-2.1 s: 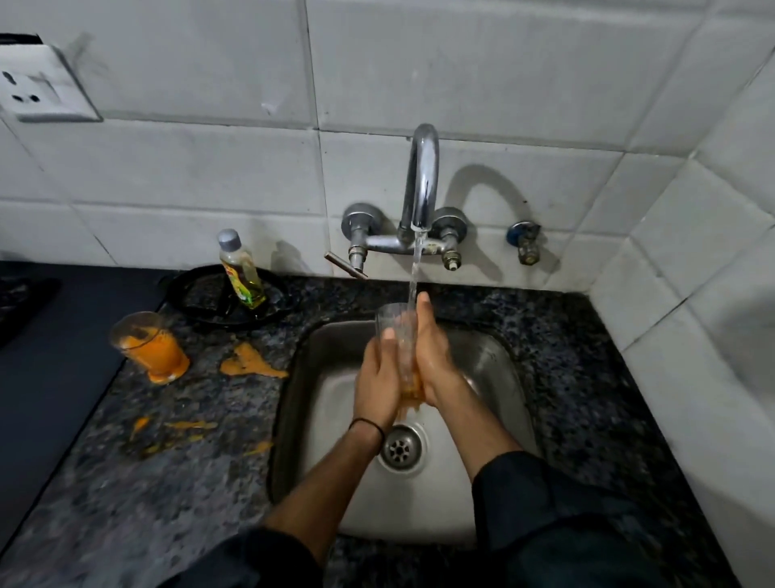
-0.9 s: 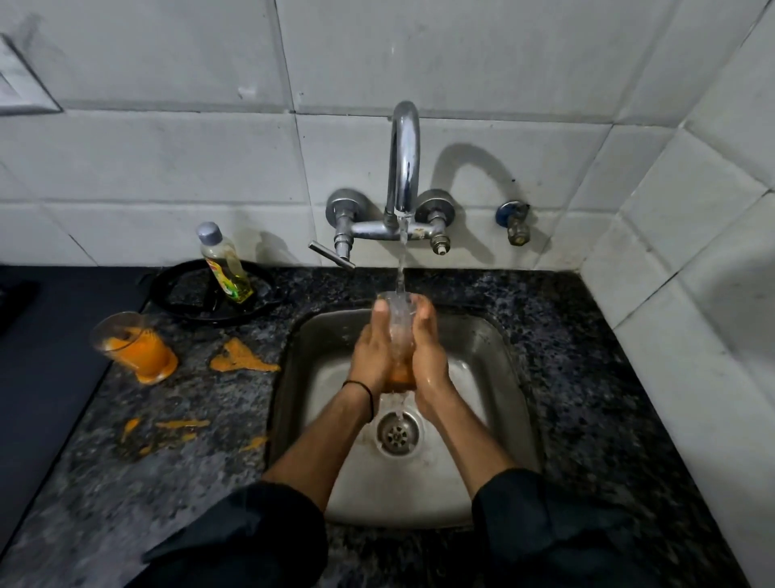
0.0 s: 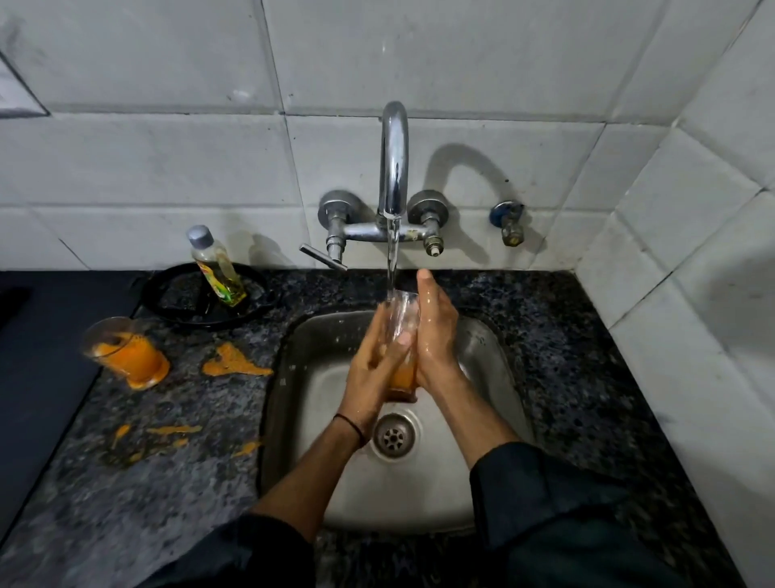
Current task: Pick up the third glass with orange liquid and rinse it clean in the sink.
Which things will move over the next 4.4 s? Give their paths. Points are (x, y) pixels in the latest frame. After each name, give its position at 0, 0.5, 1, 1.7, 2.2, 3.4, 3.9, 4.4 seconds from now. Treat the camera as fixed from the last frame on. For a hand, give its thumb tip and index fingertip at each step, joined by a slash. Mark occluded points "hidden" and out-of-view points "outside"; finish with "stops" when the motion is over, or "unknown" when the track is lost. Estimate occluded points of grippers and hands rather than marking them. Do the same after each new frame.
clear ribbed drinking glass: (403, 346) (395, 351) (390, 351) (391, 344) (392, 353) (380, 340) (376, 349) (381, 350)
left hand: (408, 331)/(391, 301) (405, 335)/(422, 337) (411, 365)/(402, 312) (421, 365)/(393, 301) (422, 365)/(419, 337) (381, 372)/(397, 317) (374, 319)/(400, 330) (373, 323)/(396, 337)
right hand: (417, 273)/(404, 298) (400, 275)/(403, 307) (402, 275)/(400, 308) (383, 272)/(393, 312) (366, 297)/(393, 323) (404, 363)/(371, 358) (402, 355)/(371, 343) (396, 372)/(370, 347)

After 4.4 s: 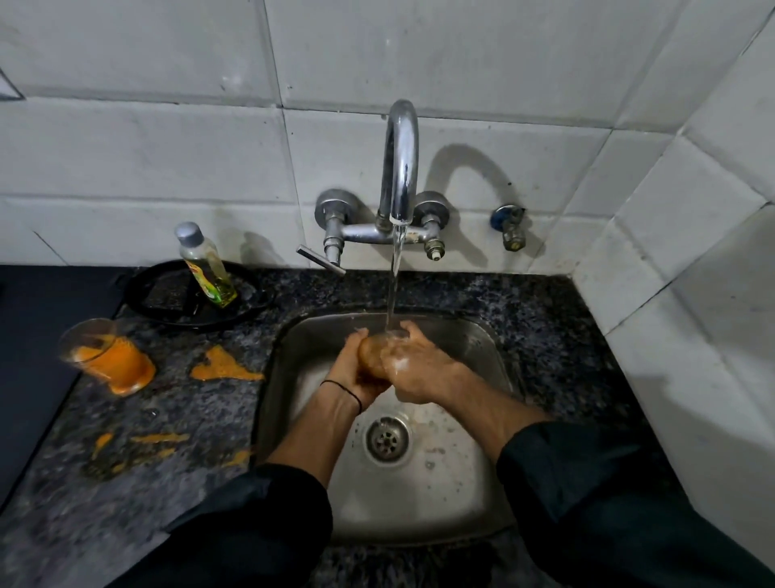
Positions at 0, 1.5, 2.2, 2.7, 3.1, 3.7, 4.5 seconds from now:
clear ribbed drinking glass: (378, 356) (382, 349) (377, 354) (374, 354) (377, 349) (381, 340) (367, 341)
left hand: (370, 328)/(393, 342) (367, 335)/(389, 343) (358, 333)/(380, 348) (379, 334)/(346, 311) (360, 333)/(389, 344) (362, 330)/(389, 336) (348, 328)/(371, 339)
right hand: (394, 380)/(367, 353) (366, 368)/(363, 347) (365, 364)/(365, 345) (408, 332)/(372, 339) (364, 362)/(358, 367) (366, 352)/(364, 350) (373, 367)/(357, 357)

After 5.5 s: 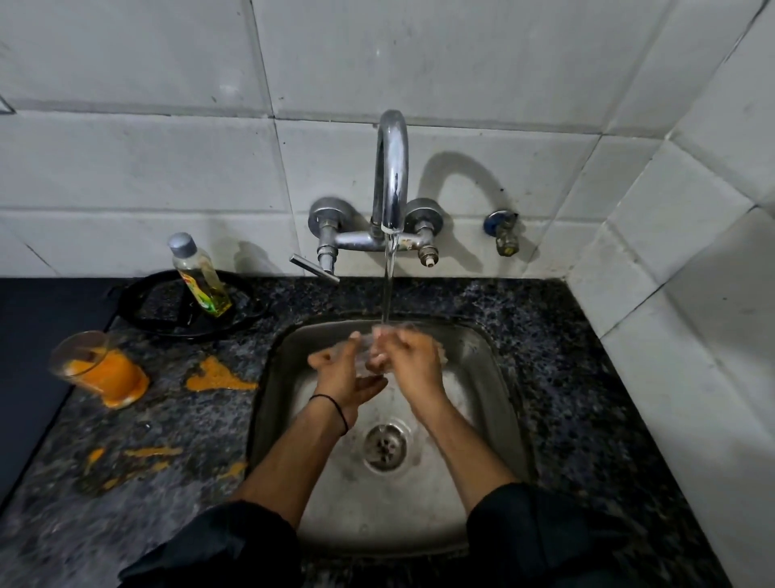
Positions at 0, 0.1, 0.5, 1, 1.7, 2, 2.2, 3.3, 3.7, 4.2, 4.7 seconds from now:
clear ribbed drinking glass: (368, 354) (370, 348) (372, 350) (368, 345) (388, 362) (370, 373) (378, 373) (374, 364) (378, 365) (379, 357) (376, 381)
left hand: (359, 335)/(354, 345) (357, 335)/(385, 348) (353, 330)/(385, 346) (352, 331)/(379, 347) (400, 393)/(387, 346) (358, 333)/(399, 370) (368, 334)/(390, 349) (401, 377)/(385, 347) (406, 382)/(393, 348) (408, 381)/(385, 336) (405, 398)/(387, 357)
right hand: (379, 329)/(373, 343) (361, 358)/(356, 362) (385, 381)/(366, 368) (370, 376)/(350, 366) (420, 322)/(415, 337) (369, 305)/(369, 326) (380, 294)/(382, 323) (357, 317)/(383, 343) (362, 316)/(384, 342) (359, 326)/(375, 348) (351, 327)/(364, 356)

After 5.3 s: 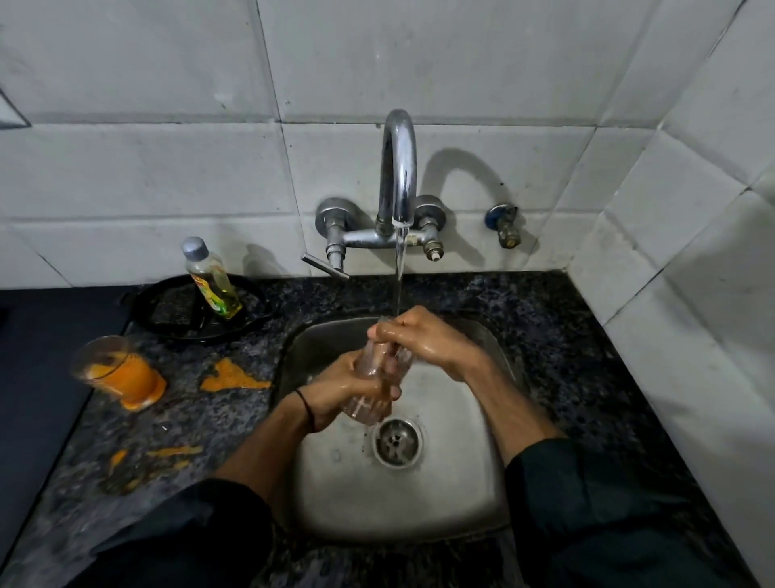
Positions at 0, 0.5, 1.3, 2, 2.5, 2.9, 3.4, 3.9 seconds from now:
clear ribbed drinking glass: (377, 376) (386, 377) (387, 374) (387, 342) (386, 337) (391, 344) (388, 350) (390, 343)
left hand: (399, 400)/(398, 374) (368, 389)/(398, 342) (400, 339)/(410, 343) (373, 283)/(379, 302) (366, 285)/(402, 310) (396, 304)/(406, 312) (373, 335)/(410, 350) (365, 329)/(390, 332)
right hand: (370, 332)/(373, 354) (398, 348)/(387, 359) (400, 309)/(398, 320) (389, 300)/(399, 289) (398, 290)/(388, 297) (419, 298)/(385, 314) (385, 285)/(395, 306) (367, 332)/(393, 347)

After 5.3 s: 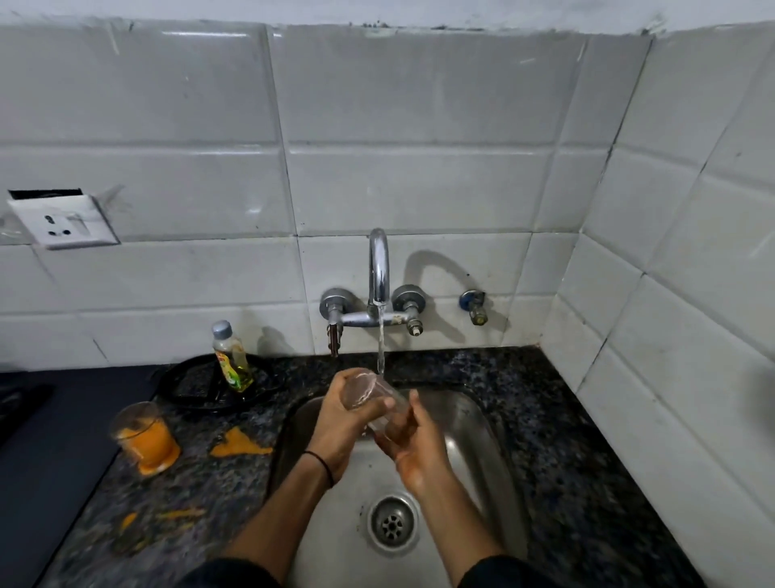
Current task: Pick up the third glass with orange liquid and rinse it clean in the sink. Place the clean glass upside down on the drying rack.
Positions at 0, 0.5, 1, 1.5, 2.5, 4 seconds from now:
clear ribbed drinking glass: (377, 401) (388, 418) (370, 412) (185, 382) outside outside
left hand: (393, 408)/(372, 380) (415, 424)/(391, 390) (311, 404)/(311, 391) (72, 449)/(90, 441) outside (32, 523)/(41, 508)
right hand: (406, 394)/(384, 405) (377, 474)/(383, 430) (339, 449)/(366, 413) (136, 411)/(157, 400) outside (110, 440)/(125, 419)

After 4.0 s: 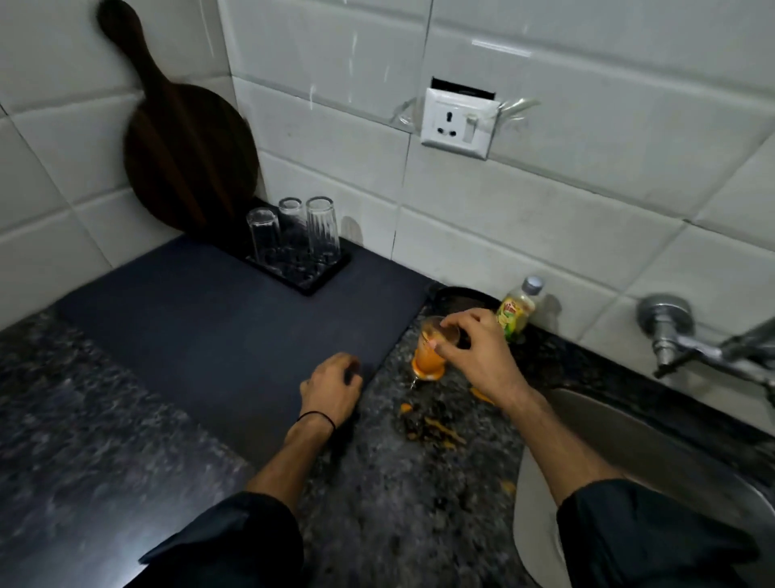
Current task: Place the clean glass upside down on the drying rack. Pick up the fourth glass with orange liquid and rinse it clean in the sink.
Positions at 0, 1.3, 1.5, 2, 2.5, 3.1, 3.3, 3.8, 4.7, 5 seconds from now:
small drinking glass with orange liquid: (432, 350) (658, 439) (675, 447) (684, 469) (681, 463) (678, 484) (659, 488) (653, 452) (636, 457) (644, 448)
left hand: (355, 373)/(356, 361) (707, 358)/(642, 367) (697, 358)/(661, 370) (746, 443)/(718, 436) (699, 448)/(686, 440) (740, 488)/(718, 461) (727, 534)/(709, 504) (706, 499)/(712, 455) (680, 505)/(681, 471) (679, 478)/(681, 441)
right hand: (434, 345)/(442, 331) (669, 441)/(695, 456) (701, 454)/(723, 464) (744, 425)/(711, 430) (714, 436)/(721, 448) (746, 436)/(737, 471) (713, 439)/(718, 483) (713, 492)/(691, 481) (710, 484)/(690, 487) (681, 487)/(666, 467)

